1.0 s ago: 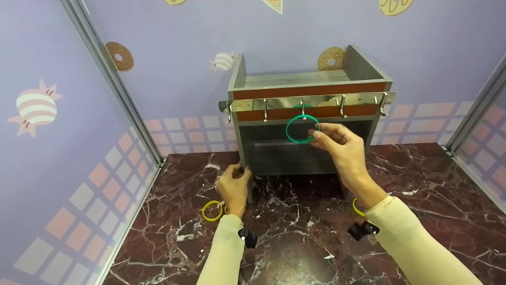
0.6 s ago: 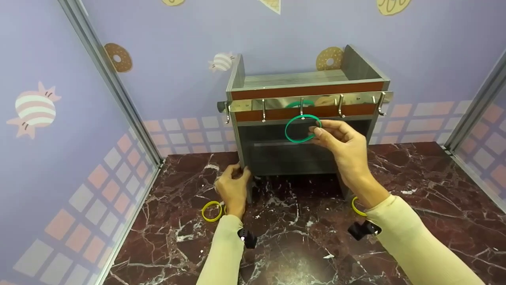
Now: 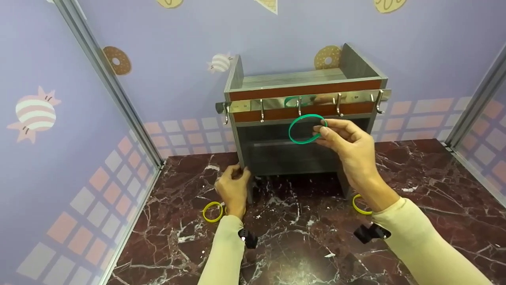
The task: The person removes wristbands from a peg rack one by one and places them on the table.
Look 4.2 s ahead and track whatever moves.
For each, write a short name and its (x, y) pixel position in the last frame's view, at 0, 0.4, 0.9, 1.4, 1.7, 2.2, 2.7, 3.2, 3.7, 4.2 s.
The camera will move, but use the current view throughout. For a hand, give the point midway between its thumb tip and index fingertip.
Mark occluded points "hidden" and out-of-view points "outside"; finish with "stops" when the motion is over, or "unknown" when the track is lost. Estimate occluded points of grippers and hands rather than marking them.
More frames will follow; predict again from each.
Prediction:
green wristband: (308, 129) (319, 136) (340, 151) (367, 159) (386, 161) (405, 171) (412, 185) (411, 194) (410, 198) (409, 200)
right hand: (319, 125) (331, 131) (351, 147) (379, 157) (399, 159) (415, 170) (422, 181) (420, 190) (417, 196) (413, 200)

